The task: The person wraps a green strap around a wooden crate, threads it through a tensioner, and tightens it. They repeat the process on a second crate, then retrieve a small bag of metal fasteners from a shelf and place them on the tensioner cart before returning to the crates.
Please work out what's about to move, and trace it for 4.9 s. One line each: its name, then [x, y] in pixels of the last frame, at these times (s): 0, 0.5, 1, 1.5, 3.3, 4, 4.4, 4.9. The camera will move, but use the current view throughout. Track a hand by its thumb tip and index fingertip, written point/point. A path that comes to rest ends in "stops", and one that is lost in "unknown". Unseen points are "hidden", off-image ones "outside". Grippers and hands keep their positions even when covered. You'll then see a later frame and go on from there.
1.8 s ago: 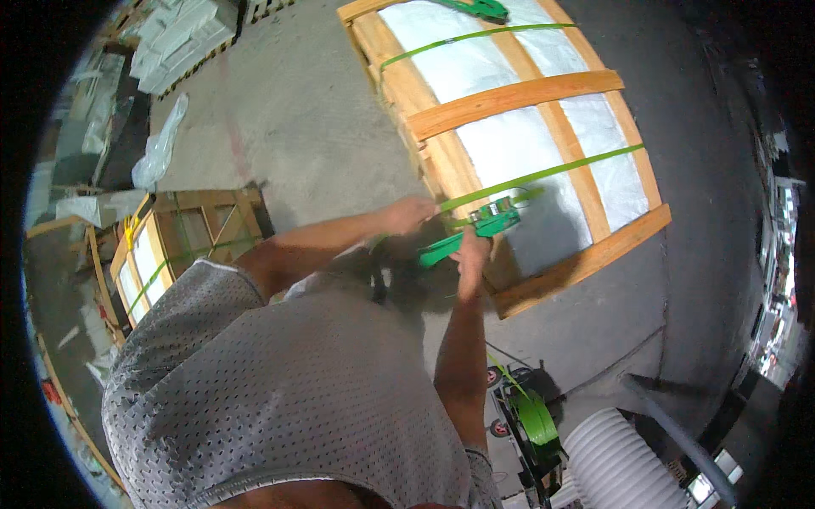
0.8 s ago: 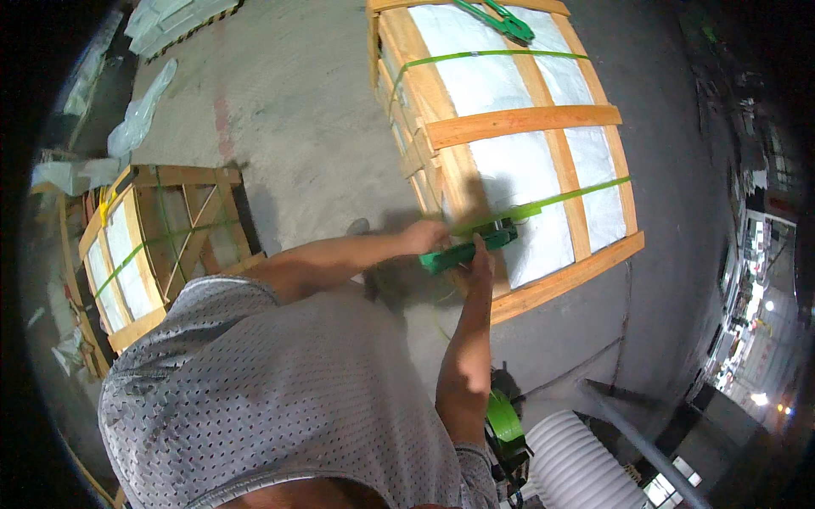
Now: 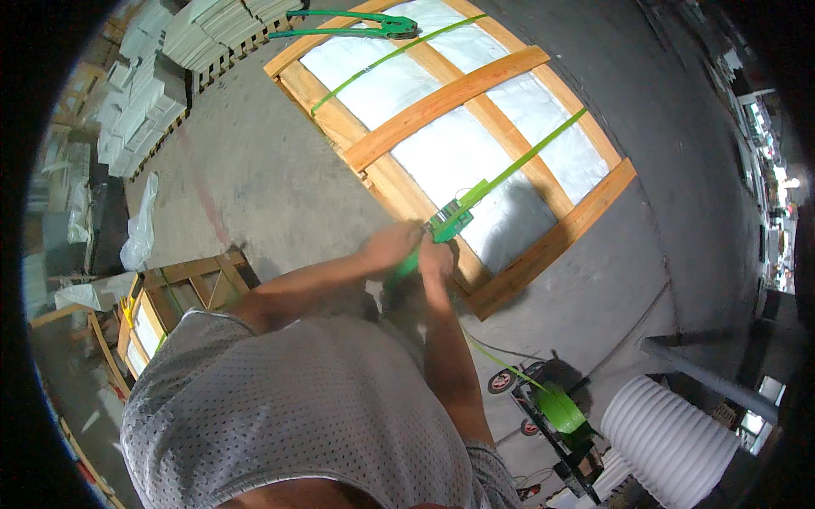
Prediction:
green strap tensioner: [447, 225] [460, 227] [455, 239] [452, 236] [474, 243] [477, 237] stops
green plastic strap: [498, 179] [500, 174] [503, 170] [474, 159] [481, 179] [483, 179] [479, 179] [477, 175]
left hand: [420, 237]/[417, 230] [459, 217]/[453, 208] [459, 217]/[452, 216] [421, 200]/[418, 208] [436, 231]/[442, 222] [442, 236]/[448, 225] [447, 233]/[450, 223] [443, 244]/[443, 239]
right hand: [428, 232]/[433, 248] [424, 240]/[430, 240] [429, 244]/[434, 240] [431, 248]/[436, 256] [446, 255]/[461, 249] [455, 234]/[457, 252] [463, 234]/[463, 248] [461, 232]/[456, 240]

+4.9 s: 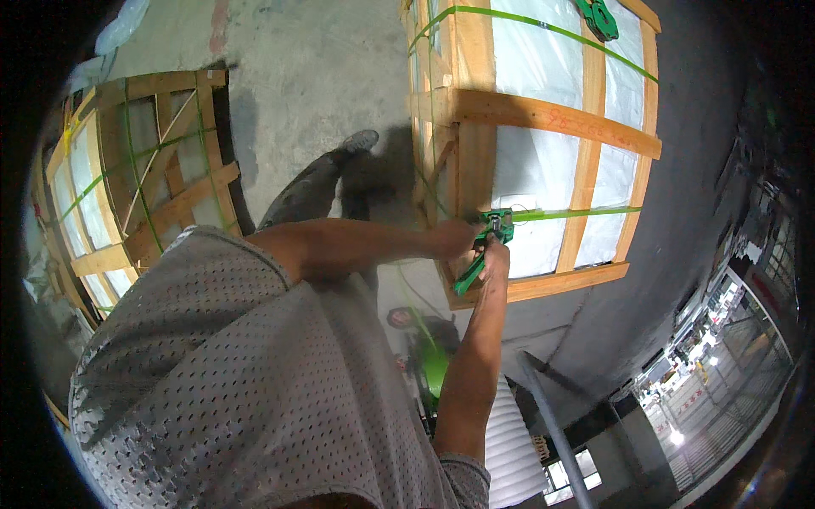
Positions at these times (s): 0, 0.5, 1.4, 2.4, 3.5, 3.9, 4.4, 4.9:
green strap tensioner: [494, 230] [488, 226] [488, 233] [468, 230] [488, 232] stops
green plastic strap: [548, 216] [543, 210] [552, 204] [552, 204] [549, 208] [550, 196] [552, 207] [561, 224]
left hand: [475, 244]/[476, 236] [457, 243]/[469, 226] [446, 234]/[452, 217] [419, 231]/[415, 211] [300, 202]/[297, 198] [264, 169]/[264, 165] [223, 144]/[221, 153] [230, 72]/[233, 75]
right hand: [490, 234]/[481, 239] [490, 229]/[482, 233] [523, 262]/[528, 259] [500, 250]/[513, 246] [336, 296]/[340, 296] [376, 318]/[383, 323] [370, 271]/[385, 272] [373, 163]/[377, 168]

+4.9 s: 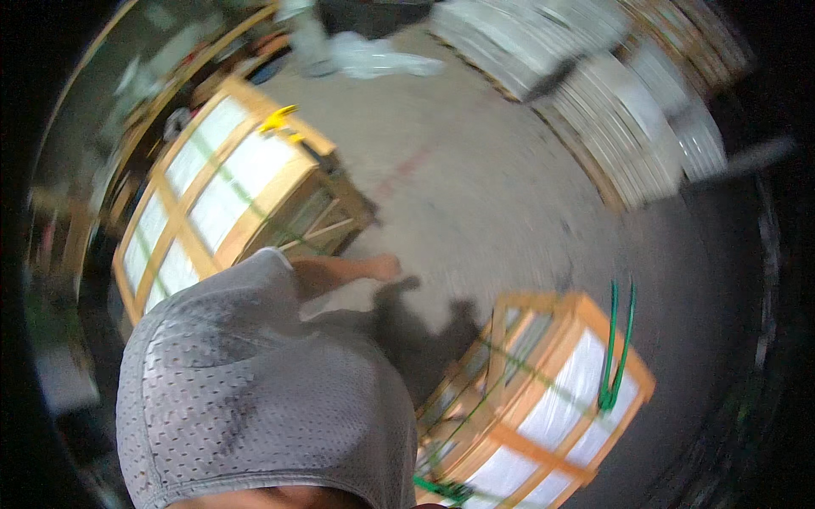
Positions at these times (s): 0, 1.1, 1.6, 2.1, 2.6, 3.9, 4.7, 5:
yellow claw hammer with black grip: [292, 135] [284, 140] [327, 117] [602, 180] [662, 272] [637, 372] [639, 382] [618, 415]
left hand: [396, 275]/[394, 274] [313, 167]/[308, 179] [349, 122]/[351, 128] [580, 187]/[570, 185] [659, 216]/[650, 216] [683, 343]/[680, 341] [651, 411]/[650, 406] [637, 442]/[637, 437]
right hand: [420, 413]/[417, 415] [494, 293]/[491, 299] [493, 315]/[488, 315] [590, 208]/[583, 209] [647, 270]/[646, 266] [644, 356]/[639, 354] [663, 377]/[658, 373] [661, 410]/[656, 406]

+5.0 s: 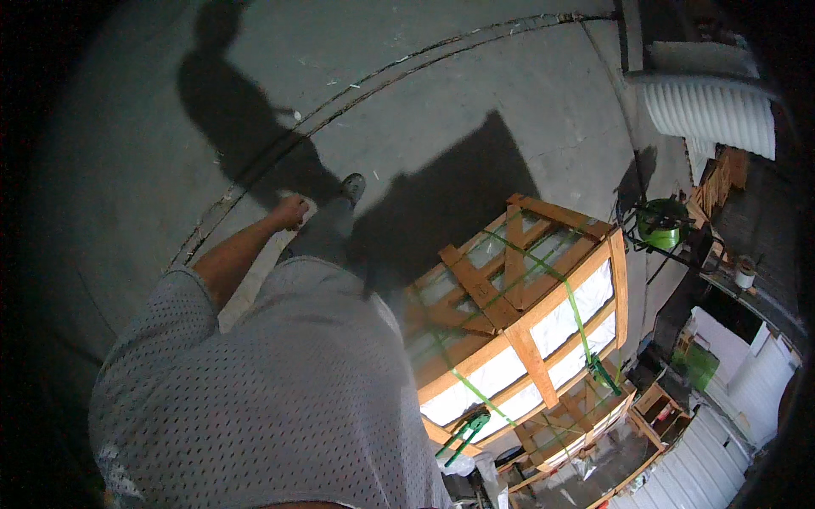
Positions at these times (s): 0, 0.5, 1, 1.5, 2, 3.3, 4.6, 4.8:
yellow claw hammer with black grip: [425, 359] [457, 270] [462, 241] [473, 246] [472, 250] [460, 235] [521, 374] [530, 371]
left hand: [306, 205]/[303, 211] [351, 205]/[344, 200] [346, 231]/[338, 236] [343, 237]/[338, 239] [342, 236]/[337, 238] [343, 177]/[338, 180] [441, 113]/[434, 112] [475, 89]/[468, 88]
right hand: [405, 419]/[413, 419] [457, 304]/[458, 303] [469, 249]/[474, 256] [484, 253]/[487, 255] [485, 254]/[488, 257] [445, 260]/[449, 266] [506, 358]/[496, 360] [512, 354]/[503, 359]

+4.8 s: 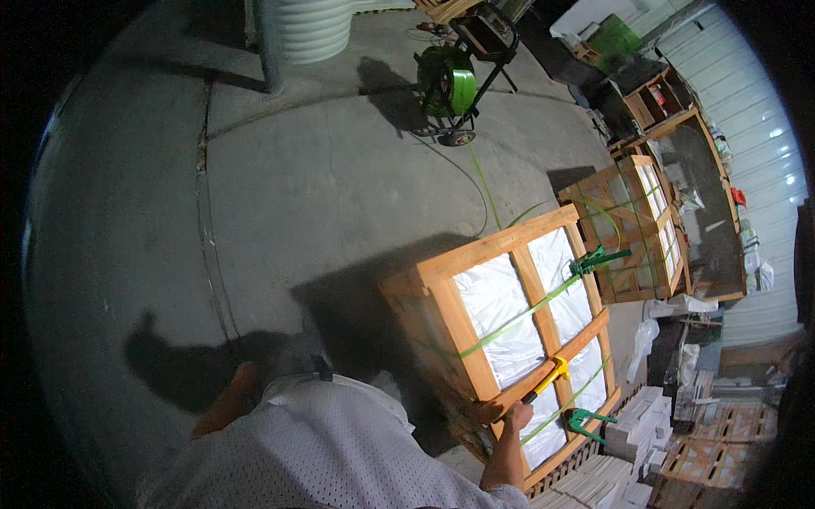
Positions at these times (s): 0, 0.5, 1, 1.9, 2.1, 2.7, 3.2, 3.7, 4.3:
green plastic strap: [532, 309] [531, 317] [546, 298] stops
left hand: [262, 371]/[262, 375] [295, 225]/[296, 229] [295, 187]/[294, 194] [433, 122]/[428, 124] [458, 128]/[452, 128] [495, 132]/[492, 131] [566, 146]/[561, 147] [603, 201]/[598, 202] [596, 250]/[591, 259]
right hand: [520, 401]/[521, 408] [463, 354]/[463, 357] [486, 255]/[486, 257] [517, 232]/[516, 234] [575, 257]/[572, 263] [621, 269]/[617, 278] [612, 271]/[606, 278] [615, 263]/[611, 267] [617, 259]/[615, 262]

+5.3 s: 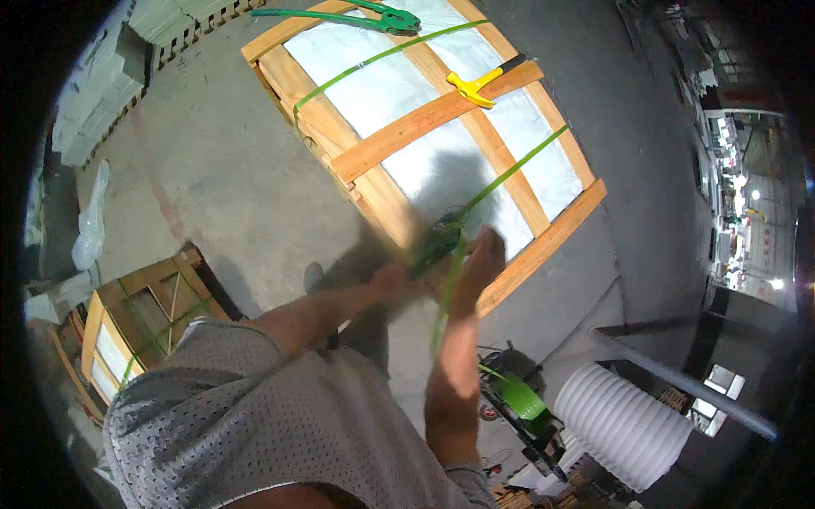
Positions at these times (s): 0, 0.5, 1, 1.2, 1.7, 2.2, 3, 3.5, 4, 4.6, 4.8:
left hand: [421, 285]/[414, 278] [420, 289]/[415, 278] [421, 286]/[417, 269] [426, 286]/[418, 266] [426, 287]/[417, 276] [429, 285]/[420, 273] [432, 283]/[423, 267] [428, 284]/[421, 276] [424, 275]/[414, 266] [423, 283]/[412, 279] [405, 278]/[396, 275]
right hand: [484, 234]/[478, 234] [520, 205]/[510, 209] [471, 251]/[471, 250] [521, 217]/[516, 217] [473, 257]/[471, 250] [532, 208]/[525, 212] [516, 213]/[515, 212] [524, 206]/[517, 211] [512, 205]/[503, 209] [424, 242]/[432, 239] [405, 286]/[420, 272]

